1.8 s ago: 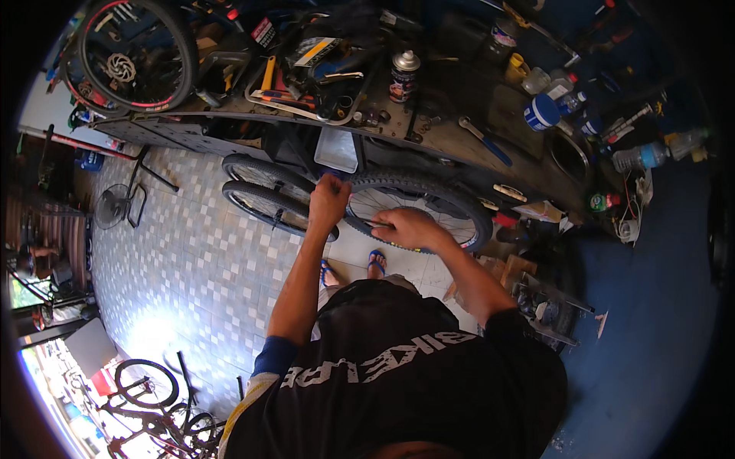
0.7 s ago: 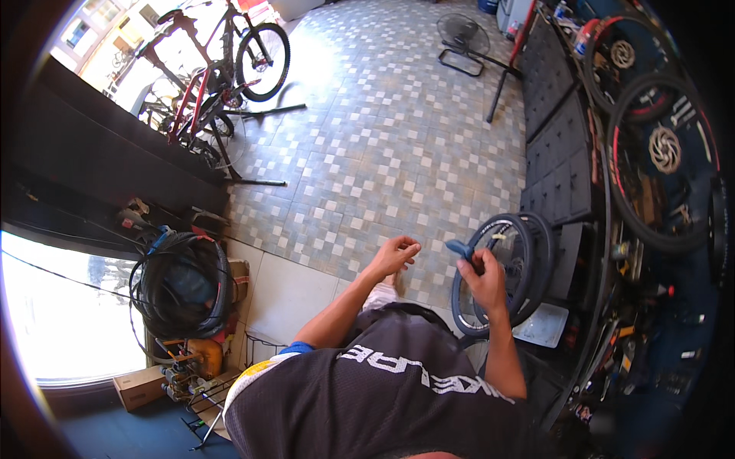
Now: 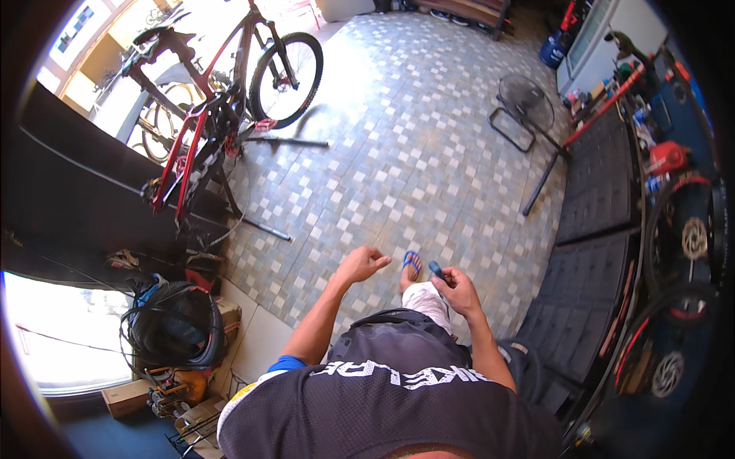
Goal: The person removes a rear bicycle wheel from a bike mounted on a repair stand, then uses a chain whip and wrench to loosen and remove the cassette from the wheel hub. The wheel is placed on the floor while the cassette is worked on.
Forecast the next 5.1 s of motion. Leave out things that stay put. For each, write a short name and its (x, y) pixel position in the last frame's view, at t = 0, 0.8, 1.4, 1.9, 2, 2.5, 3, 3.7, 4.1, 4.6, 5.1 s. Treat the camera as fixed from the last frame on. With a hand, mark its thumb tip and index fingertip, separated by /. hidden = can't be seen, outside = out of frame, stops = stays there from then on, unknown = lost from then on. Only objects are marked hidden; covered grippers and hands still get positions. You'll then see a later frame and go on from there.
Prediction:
blue T-handle hex wrench: (440, 272) (374, 68) (363, 22) (329, 34) (329, 48) (319, 78) (313, 98) (311, 106) (309, 106) (313, 110) (327, 108)
left hand: (390, 261)/(380, 260) (357, 72)/(369, 82) (364, 22)/(368, 27) (332, 40)/(334, 44) (331, 45)/(330, 51) (318, 75)/(318, 82) (308, 97)/(308, 102) (309, 103)/(308, 107) (308, 103)/(305, 107) (314, 113)/(312, 121) (319, 113)/(321, 119)
right hand: (434, 279)/(438, 274) (388, 67)/(380, 66) (375, 20)/(369, 20) (340, 14)/(335, 18) (335, 14)/(329, 17) (306, 46)/(292, 46) (305, 47)/(295, 48) (311, 45)/(299, 46) stops

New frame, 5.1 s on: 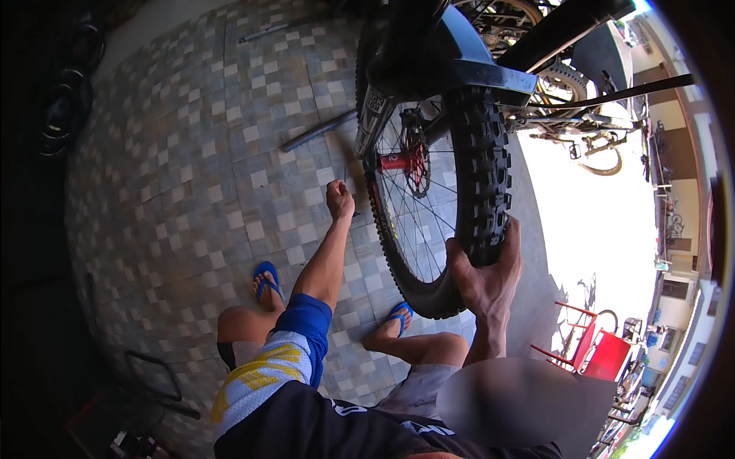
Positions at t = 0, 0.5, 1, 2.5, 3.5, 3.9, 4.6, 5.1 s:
blue T-handle hex wrench: (349, 204) (328, 218) (359, 173) (347, 168) (344, 173) stops
left hand: (346, 178)/(339, 177) (328, 244)/(332, 234) (359, 179)/(355, 171) (340, 163)/(353, 190) (311, 129)/(308, 128) (313, 133)/(312, 140) (307, 148)/(314, 155) (303, 150)/(324, 162)
right hand: (452, 246)/(490, 216) (467, 235)/(502, 209) (458, 225)/(496, 202) (439, 241)/(481, 216) (455, 243)/(491, 211) (454, 241)/(488, 209) (456, 238)/(490, 207) (460, 241)/(494, 211)

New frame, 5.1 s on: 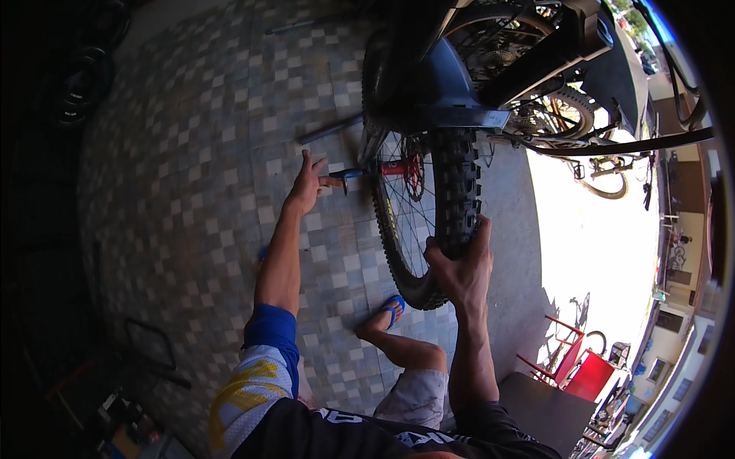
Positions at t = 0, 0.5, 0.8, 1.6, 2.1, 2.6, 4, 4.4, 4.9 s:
blue T-handle hex wrench: (343, 176) (333, 187) (348, 179) (322, 194) (298, 203) (301, 220) (220, 271) (189, 307) (136, 346)
knobby front wheel with red hub: (419, 174) (407, 174) (415, 178) (394, 194) (396, 194) (388, 194) (388, 223) (399, 251) (392, 343)
black thru axle: hidden hidden hidden (345, 181) (330, 185) (326, 187) (222, 225) (206, 260) (140, 301)
left hand: (306, 150)/(325, 160) (340, 171)/(327, 164) (358, 178)/(350, 171) (339, 183)/(337, 177) (315, 188)/(313, 183) (312, 192)/(311, 188) (196, 233)/(207, 248) (173, 260)/(182, 283) (114, 303)/(129, 321)
right hand: (433, 243)/(469, 218) (430, 242)/(462, 209) (431, 236)/(463, 204) (403, 211)/(445, 181) (407, 211)/(446, 180) (403, 208)/(443, 178) (402, 251)/(441, 214) (413, 335)/(443, 319) (400, 407)/(428, 390)

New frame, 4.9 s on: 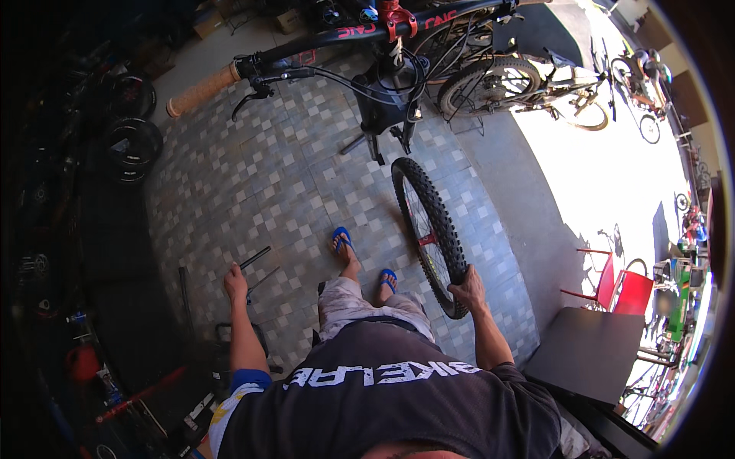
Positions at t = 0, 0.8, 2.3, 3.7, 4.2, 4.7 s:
blue T-handle hex wrench: (248, 294) (208, 308) (107, 167) (91, 110) (81, 104) hidden
knobby front wheel with red hub: (430, 238) (355, 235) (175, 90) (144, 59) (142, 62) (140, 65)
black thru axle: (254, 257) (200, 282) (95, 163) (81, 113) (79, 106) (79, 106)
left hand: (232, 261)/(242, 276) (189, 289)/(201, 297) (98, 160)/(105, 163) (82, 112)/(86, 112) (73, 108)/(76, 108) (64, 125)/(63, 130)
right hand: (448, 286)/(465, 272) (358, 235)/(372, 212) (181, 88)/(188, 74) (150, 49)/(152, 44) (147, 52)/(148, 50) (144, 56)/(145, 54)

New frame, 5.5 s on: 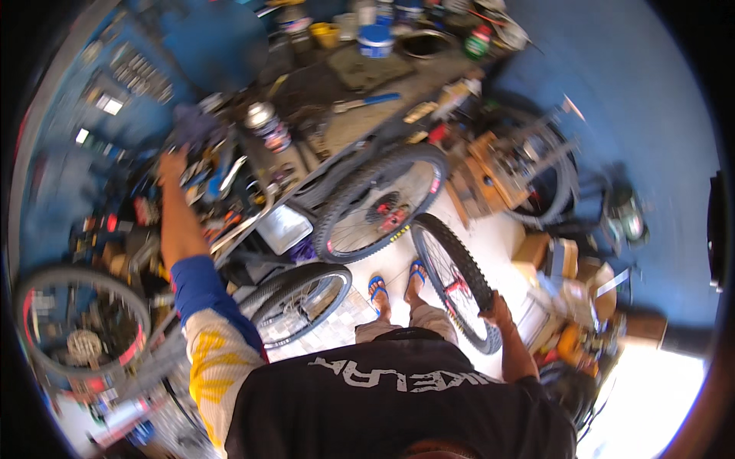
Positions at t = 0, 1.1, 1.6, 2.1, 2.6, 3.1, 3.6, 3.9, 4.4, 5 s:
knobby front wheel with red hub: (456, 282) (436, 278) (450, 262) (432, 277) (421, 282) (424, 283) (463, 308) (480, 320) (488, 329) (478, 331)
wheel truing stand with wooden base: (523, 166) (523, 166) (510, 164) (508, 165) (526, 226) (520, 342) (495, 399) (491, 396) (502, 385) (508, 381)
left hand: (192, 150)/(177, 159) (431, 300)/(439, 264) (440, 286)/(439, 265) (423, 302)/(413, 283) (408, 298)/(396, 278) (408, 289)/(396, 263) (448, 315)/(450, 284) (466, 331)/(472, 302) (481, 343)/(486, 315) (468, 346)/(463, 321)
right hand: (478, 320)/(492, 296) (453, 299)/(441, 274) (513, 166)/(519, 154) (507, 174)/(508, 167) (532, 243)/(535, 237) (513, 357)/(517, 352) (487, 407)/(488, 409) (480, 405)/(479, 407) (487, 398)/(490, 392) (490, 392)/(489, 386)

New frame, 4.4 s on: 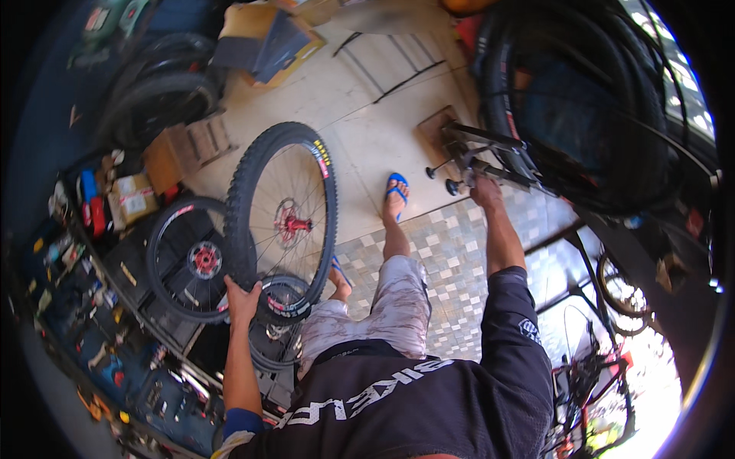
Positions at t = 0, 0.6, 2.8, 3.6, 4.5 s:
knobby front wheel with red hub: (283, 224) (277, 244) (384, 340) (378, 371) (373, 369)
left hand: (258, 286)/(226, 276) (268, 289)/(240, 286) (387, 339)/(408, 344) (380, 374)/(400, 375) (370, 374)/(391, 376)
right hand: (472, 188)/(472, 172) (436, 207)/(437, 191) (283, 338)/(283, 333) (290, 400)/(283, 406) (296, 410)/(289, 409)

